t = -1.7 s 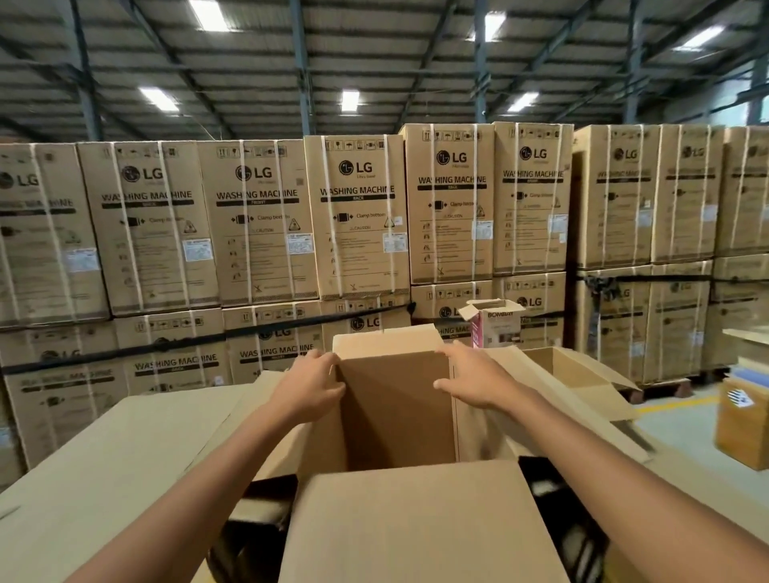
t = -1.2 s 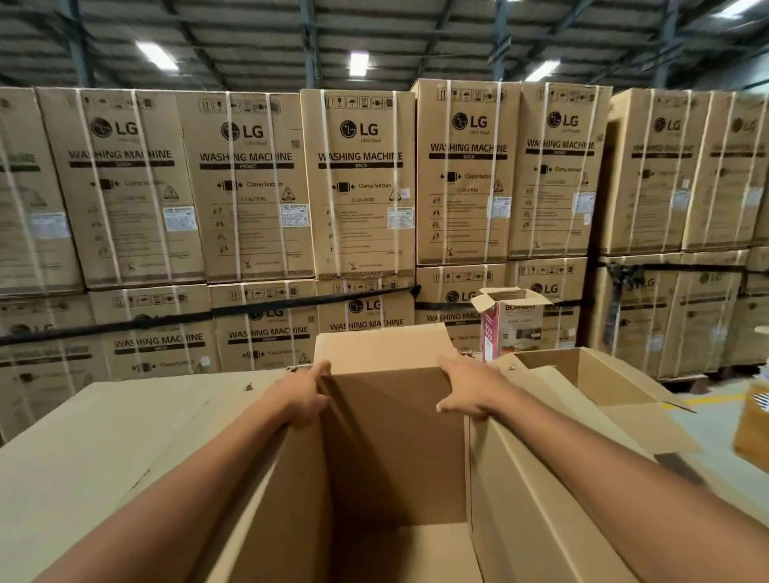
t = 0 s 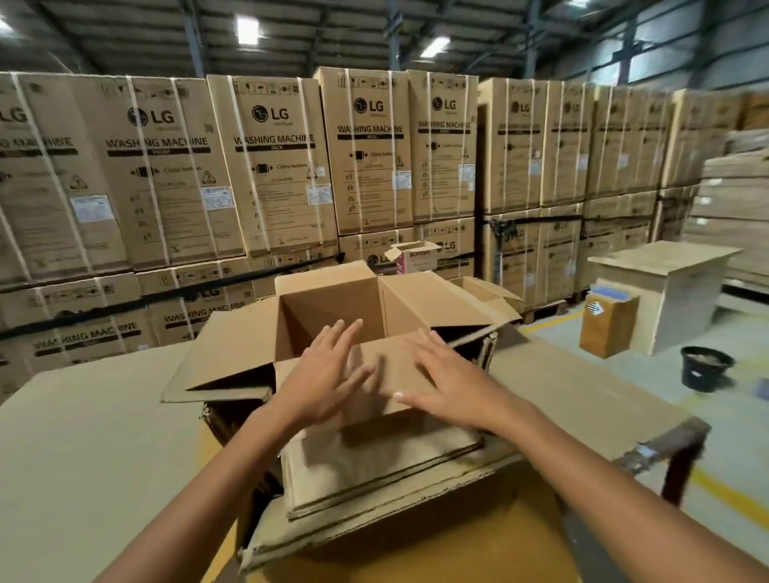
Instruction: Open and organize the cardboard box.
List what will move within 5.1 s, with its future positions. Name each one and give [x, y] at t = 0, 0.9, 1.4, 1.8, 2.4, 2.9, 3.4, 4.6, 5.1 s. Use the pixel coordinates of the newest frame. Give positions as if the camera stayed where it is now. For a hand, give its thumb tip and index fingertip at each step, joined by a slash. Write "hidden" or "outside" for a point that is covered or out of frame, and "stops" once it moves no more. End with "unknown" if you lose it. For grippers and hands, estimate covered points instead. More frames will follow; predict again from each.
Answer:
large brown cardboard box: [342, 343] hidden hidden hidden hidden hidden hidden [431, 273] [431, 273]
left hand: [374, 362]/[361, 316] outside outside outside [719, 352]/[699, 342] [624, 318]/[608, 308] [528, 287]/[517, 280] [486, 304]/[474, 303] [471, 316]/[474, 328]
right hand: [392, 391]/[401, 334] outside outside outside [750, 352]/[736, 346] [636, 311]/[621, 305] [543, 279]/[531, 276] [468, 294]/[458, 294] [478, 287]/[468, 291]

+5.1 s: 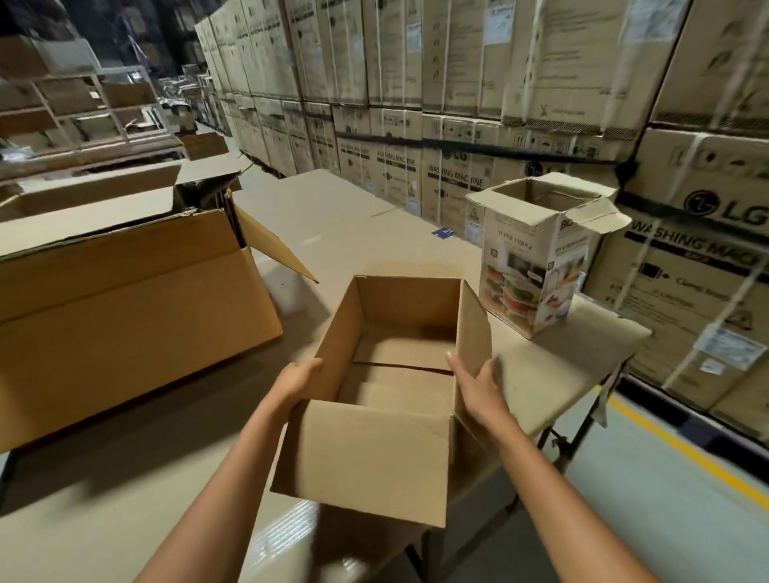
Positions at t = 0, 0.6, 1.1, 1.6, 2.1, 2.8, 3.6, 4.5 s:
medium brown cardboard box: [394, 373] [384, 378] [370, 441] outside outside hidden outside outside
left hand: [324, 359]/[319, 377] [315, 393]/[309, 399] [273, 527]/[264, 500] outside unknown
right hand: [448, 354]/[493, 355] [435, 419]/[482, 418] [462, 540]/[497, 500] outside outside unknown

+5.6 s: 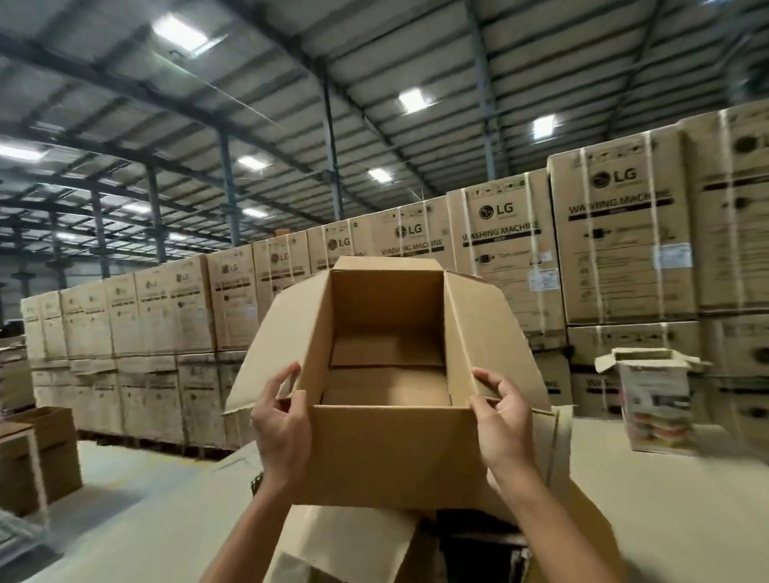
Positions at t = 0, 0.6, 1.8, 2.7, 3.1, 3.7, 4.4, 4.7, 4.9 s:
medium brown cardboard box: [388, 379] [420, 409] [429, 473] [461, 411] stops
left hand: [298, 390]/[298, 360] [318, 396]/[333, 383] [355, 442]/[363, 429] [473, 448]/[475, 384] unknown
right hand: [470, 388]/[472, 366] [437, 408]/[433, 397] [416, 442]/[428, 451] [588, 500]/[662, 396] unknown

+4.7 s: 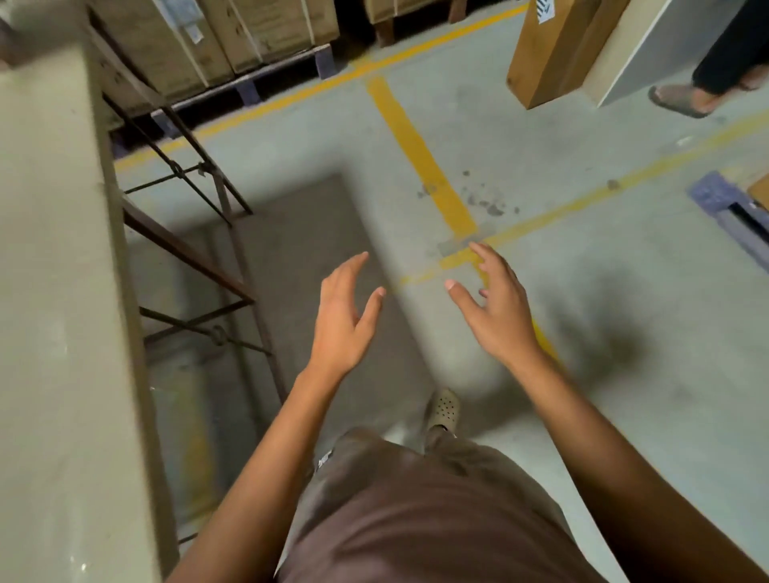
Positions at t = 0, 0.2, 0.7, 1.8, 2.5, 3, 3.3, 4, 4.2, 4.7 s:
small printed product carton: outside outside outside outside outside outside outside [344, 323] [385, 364] [453, 567]
left hand: [380, 288]/[366, 256] [354, 234]/[336, 208] [175, 98]/[150, 84] outside outside outside outside [374, 229]/[392, 300] [420, 290]/[455, 342] [501, 526]/[539, 579]
right hand: [450, 278]/[469, 243] [413, 204]/[426, 179] [233, 69]/[238, 47] outside outside outside outside [283, 221]/[284, 259] [335, 272]/[323, 316] [409, 534]/[380, 567]

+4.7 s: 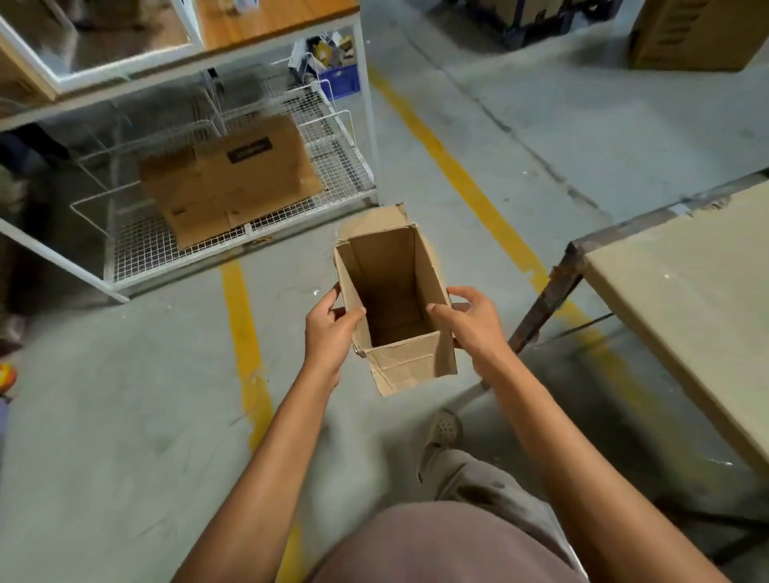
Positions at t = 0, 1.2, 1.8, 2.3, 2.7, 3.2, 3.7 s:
small printed product carton: [393, 297] [564, 93] outside outside outside outside outside
left hand: [362, 310]/[343, 285] [527, 19]/[525, 13] outside outside outside outside outside
right hand: [426, 303]/[445, 287] [567, 44]/[609, 38] outside outside outside unknown

